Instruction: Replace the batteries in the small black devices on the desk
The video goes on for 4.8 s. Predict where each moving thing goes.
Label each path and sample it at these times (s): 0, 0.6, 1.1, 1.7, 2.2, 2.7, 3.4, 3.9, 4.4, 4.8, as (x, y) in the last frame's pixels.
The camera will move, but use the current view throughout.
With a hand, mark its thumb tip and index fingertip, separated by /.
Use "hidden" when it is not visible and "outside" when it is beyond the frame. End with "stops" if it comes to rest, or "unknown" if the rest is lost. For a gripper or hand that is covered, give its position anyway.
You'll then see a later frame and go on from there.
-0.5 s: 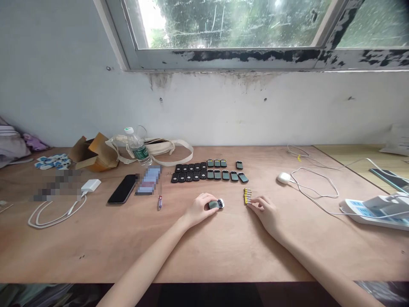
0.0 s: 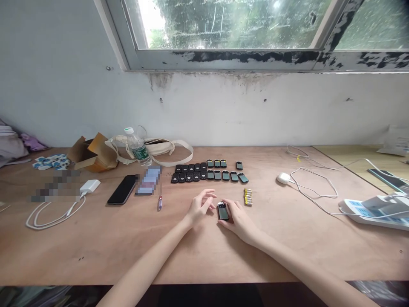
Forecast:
small black device with gray screen: (222, 211) (230, 164) stops
small black device with gray screen: (223, 164) (223, 164) (223, 164) (214, 201) (216, 203) (217, 203) (216, 201) (216, 202) (220, 206) (227, 166)
yellow and silver battery: hidden hidden hidden hidden (221, 204) (221, 203) (242, 211) (248, 206) stops
left hand: (212, 198)/(214, 192) (207, 195)/(210, 191) (206, 196)/(211, 192) (206, 192)/(209, 190) (216, 207)/(217, 204) (216, 207)/(216, 208) (215, 205)/(215, 206) (216, 205)/(215, 205) (209, 194)/(214, 193) (207, 192)/(212, 193)
right hand: (221, 224)/(219, 203) (227, 168)/(230, 157) (222, 168)/(222, 156) (211, 203)/(217, 201) (225, 199)/(222, 202) (225, 197)/(225, 203) (243, 211)/(239, 213) (248, 207)/(246, 207) (218, 216)/(216, 199) (222, 170)/(227, 160)

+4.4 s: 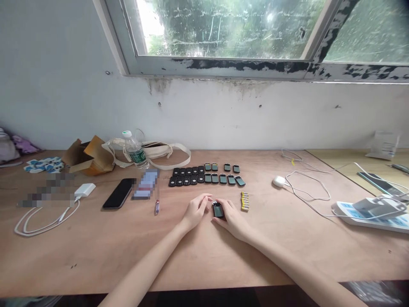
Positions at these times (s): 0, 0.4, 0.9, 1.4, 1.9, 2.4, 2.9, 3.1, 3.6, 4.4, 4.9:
small black device with gray screen: (218, 210) (224, 170) (221, 166) stops
small black device with gray screen: (215, 167) (215, 167) (215, 167) (215, 166) (212, 207) (213, 208) (215, 210) (215, 209) (213, 206) (214, 205) (216, 197)
yellow and silver battery: hidden hidden hidden hidden hidden hidden (220, 210) (220, 210) (228, 216) (244, 212) (245, 212)
left hand: (207, 198)/(212, 197) (205, 196)/(209, 196) (205, 197)/(210, 197) (204, 196)/(209, 197) (207, 197)/(210, 195) (216, 213)/(217, 209) (217, 215)/(217, 211) (217, 214)/(217, 211) (214, 210)/(214, 208) (214, 207)/(216, 205) (204, 196)/(210, 195)
right hand: (216, 220)/(214, 202) (220, 173)/(224, 163) (216, 170)/(219, 160) (212, 171)/(215, 159) (215, 206)/(215, 203) (222, 205)/(219, 208) (223, 203)/(221, 208) (223, 201)/(224, 208) (228, 216)/(225, 218) (240, 213)/(238, 208) (214, 201)/(217, 187)

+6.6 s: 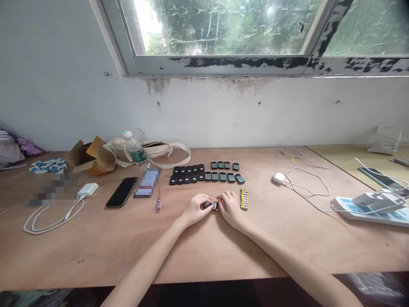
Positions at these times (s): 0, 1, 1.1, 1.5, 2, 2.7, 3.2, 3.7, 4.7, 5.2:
small black device with gray screen: (210, 206) (212, 208) (212, 206) (210, 206) (208, 202) (211, 203) (216, 201) (209, 164) stops
small black device with gray screen: (240, 178) (240, 178) (240, 178) (240, 178) (240, 178) (240, 178) (240, 178) (241, 177) (243, 174) (213, 204)
yellow and silver battery: hidden (218, 208) (218, 207) (224, 210) (231, 214) (245, 207) stops
left hand: (214, 205)/(214, 205) (216, 213)/(214, 210) (215, 211)/(213, 209) (214, 209)/(211, 208) (211, 206)/(209, 203) (214, 207)/(210, 199) (202, 190)/(202, 189) (201, 192)/(201, 189) (202, 192)/(201, 187) (206, 196)/(206, 190)
right hand: (221, 200)/(218, 202) (223, 202)/(220, 206) (223, 202)/(221, 206) (217, 205)/(221, 206) (232, 213)/(228, 216) (237, 216)/(235, 210) (213, 209)/(213, 191) (205, 168)/(208, 155) (240, 180)/(240, 169) (215, 196)/(217, 196)

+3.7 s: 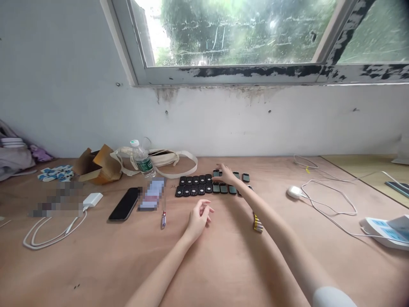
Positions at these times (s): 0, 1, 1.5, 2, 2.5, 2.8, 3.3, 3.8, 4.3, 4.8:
small black device with gray screen: (254, 191) (256, 188) (224, 223) (224, 223) (224, 225) (221, 222) (221, 220) stops
yellow and silver battery: (258, 231) (258, 231) (260, 230) (261, 230) (240, 239) (231, 213) (233, 212) (230, 215) (226, 220) hidden
left hand: (209, 206)/(210, 203) (211, 207)/(209, 200) (216, 211)/(215, 205) (224, 230)/(229, 218) (223, 229)/(227, 222) (221, 226)/(224, 218) (220, 224)/(222, 216) (220, 225)/(222, 209) (221, 224)/(223, 221) (221, 222)/(224, 219)
right hand: (213, 178)/(216, 164) (252, 193)/(251, 181) (225, 212)/(227, 211) (257, 227)/(258, 232) (236, 233)/(237, 235) (226, 208)/(226, 206) (231, 206)/(233, 213) (230, 209)/(229, 205) (223, 211)/(224, 214) (224, 215)/(224, 219)

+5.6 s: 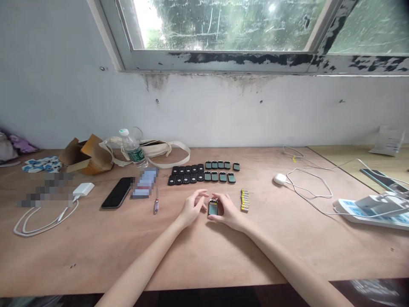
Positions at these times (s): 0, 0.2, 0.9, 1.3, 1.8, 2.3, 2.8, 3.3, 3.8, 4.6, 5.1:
small black device with gray screen: (213, 208) (213, 207) (241, 177) stops
small black device with gray screen: (231, 177) (231, 177) (231, 177) (233, 177) (217, 204) (219, 205) (218, 205) (211, 202) stops
yellow and silver battery: (245, 211) (245, 211) (245, 211) (245, 211) (245, 211) (245, 210) (235, 208) (220, 194) (220, 195) (218, 200) (215, 205)
left hand: (205, 198)/(207, 191) (203, 199)/(206, 192) (201, 198)/(207, 196) (200, 198)/(207, 197) (213, 212)/(218, 201) (212, 211)/(214, 208) (214, 209)/(219, 207) (207, 206)/(211, 207) (210, 209)/(211, 209) stops
right hand: (211, 214)/(211, 195) (212, 216)/(212, 194) (236, 183)/(236, 169) (230, 182)/(231, 166) (227, 192)/(225, 194) (246, 210)/(245, 211) (235, 209)/(232, 208) (222, 194)/(218, 192) (223, 195)/(220, 193) (220, 196)/(217, 194) (215, 200)/(217, 202)

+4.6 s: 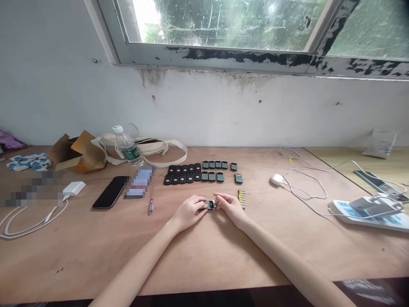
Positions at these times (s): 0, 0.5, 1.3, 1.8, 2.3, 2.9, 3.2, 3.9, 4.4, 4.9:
small black device with gray screen: (209, 205) (209, 205) (209, 205) (209, 205) (213, 210) (230, 177) stops
small black device with gray screen: (220, 177) (220, 177) (220, 177) (220, 177) (220, 177) (220, 177) (220, 177) (212, 204) (214, 205) (213, 208)
left hand: (206, 209)/(208, 210) (208, 209)/(210, 210) (208, 210)/(209, 212) (206, 211)/(211, 211) (211, 220)/(208, 189) (202, 198)/(205, 200) (202, 198)/(205, 201) (208, 208)/(209, 196) (212, 215)/(214, 200) (212, 214)/(210, 207)
right hand: (217, 196)/(213, 195) (212, 200)/(214, 202) (212, 202)/(214, 205) (212, 202)/(212, 204) (210, 221)/(211, 199) (226, 181)/(229, 171) (221, 182)/(223, 168) (207, 207)/(213, 197) (243, 208)/(240, 210) (239, 212)/(238, 214)

